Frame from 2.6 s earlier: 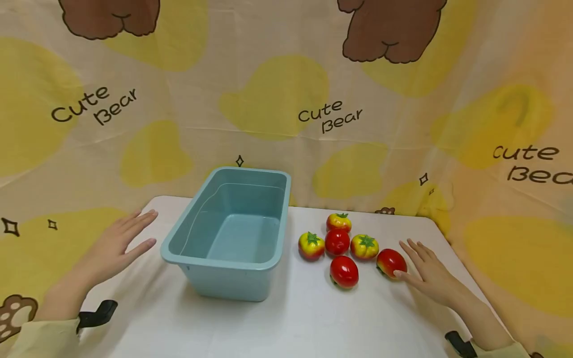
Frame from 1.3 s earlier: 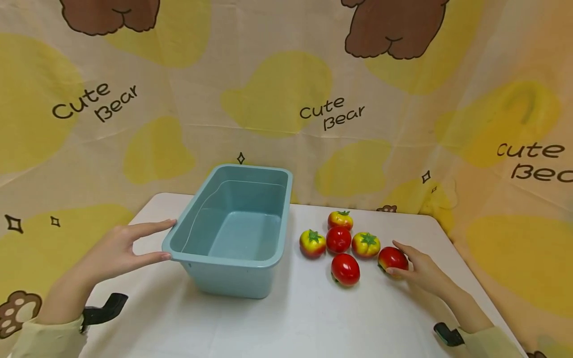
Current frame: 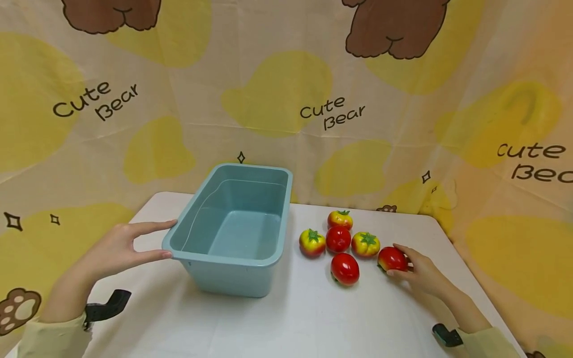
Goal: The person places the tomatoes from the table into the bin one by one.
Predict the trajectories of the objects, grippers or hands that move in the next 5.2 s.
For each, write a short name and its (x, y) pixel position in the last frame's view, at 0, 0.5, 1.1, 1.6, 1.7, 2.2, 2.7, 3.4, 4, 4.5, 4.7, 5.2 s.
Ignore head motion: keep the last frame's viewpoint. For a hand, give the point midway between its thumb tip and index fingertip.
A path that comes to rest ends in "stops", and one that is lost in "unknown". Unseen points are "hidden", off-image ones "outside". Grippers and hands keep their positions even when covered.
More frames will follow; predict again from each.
red and yellow tomato: (392, 261) (393, 260) (390, 253) (383, 245) (380, 242) (369, 232) (357, 223) (337, 211) (318, 202) (302, 192) (296, 189) (281, 184)
right hand: (388, 259) (388, 258) (385, 254) (378, 245) (376, 243) (365, 232) (352, 223) (332, 212) (314, 203) (297, 193) (291, 190) (275, 184)

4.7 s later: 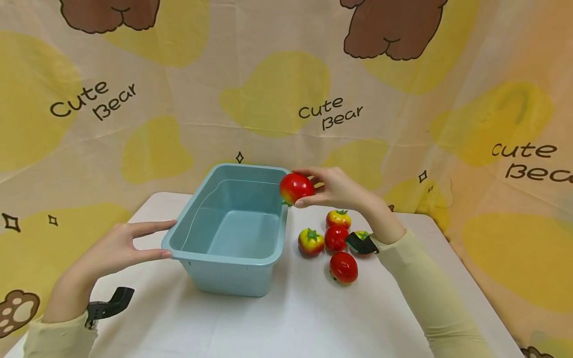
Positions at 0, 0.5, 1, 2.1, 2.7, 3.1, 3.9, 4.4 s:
red and yellow tomato: (296, 189) (281, 184) (268, 182) (247, 223) (242, 256) stops
right hand: (291, 190) (275, 184) (262, 181) (247, 183) (275, 190) (289, 195) (312, 212) (327, 224)

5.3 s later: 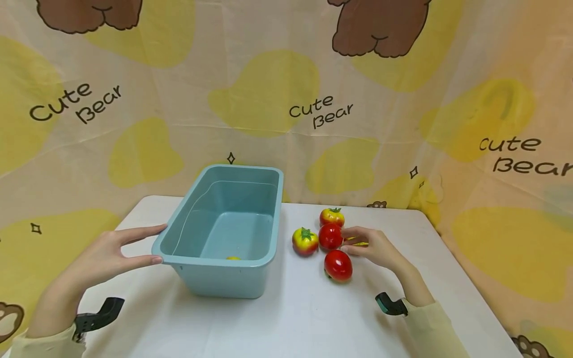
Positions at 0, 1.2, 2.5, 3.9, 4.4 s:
red and yellow tomato: (338, 266) (338, 265) (338, 264) (335, 240) (330, 231)
right hand: (338, 243) (343, 262) (339, 262) (337, 238) (331, 228)

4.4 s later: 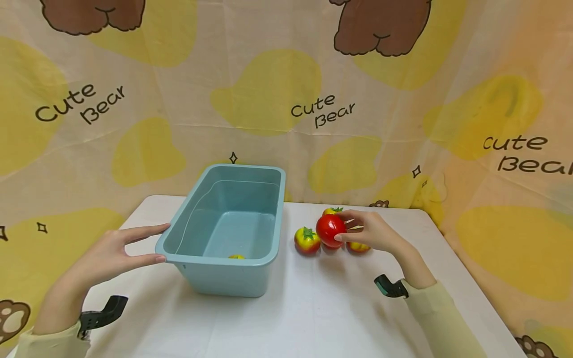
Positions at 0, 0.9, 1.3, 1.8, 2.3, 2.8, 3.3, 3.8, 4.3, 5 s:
red and yellow tomato: (331, 231) (315, 211) (308, 204) (295, 198) (279, 191) (267, 187) (259, 186) (253, 223) (253, 254) (253, 254)
right hand: (332, 228) (316, 210) (310, 202) (298, 195) (281, 188) (270, 183) (262, 181) (257, 180) (272, 184) (295, 193)

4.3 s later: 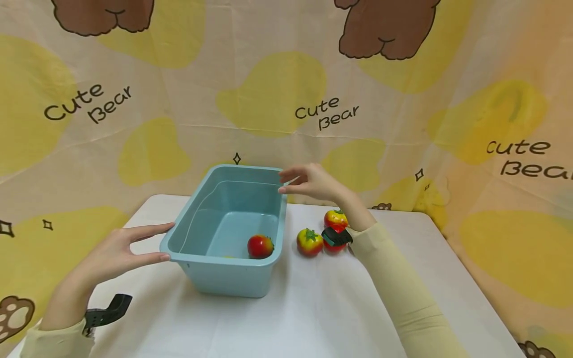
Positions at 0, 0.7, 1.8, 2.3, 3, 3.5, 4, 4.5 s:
right hand: (277, 184) (299, 194) (331, 207) (342, 213) (357, 225) (366, 230) (368, 235) (361, 241)

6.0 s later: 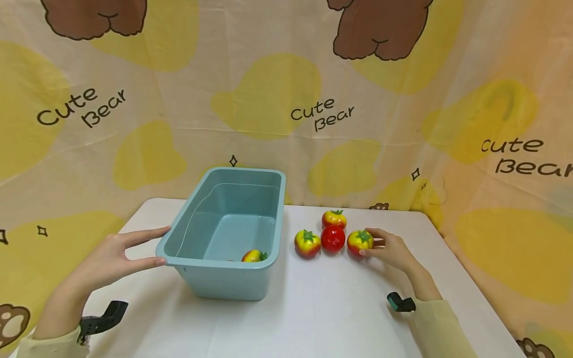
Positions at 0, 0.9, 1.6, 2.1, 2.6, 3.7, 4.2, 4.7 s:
yellow-topped tomato with green stem: (360, 244) (360, 239) (352, 235) (346, 233) (339, 230) (322, 216) (312, 208) (304, 201)
right hand: (360, 241) (360, 238) (351, 235) (345, 232) (340, 230) (322, 215) (312, 207) (303, 201)

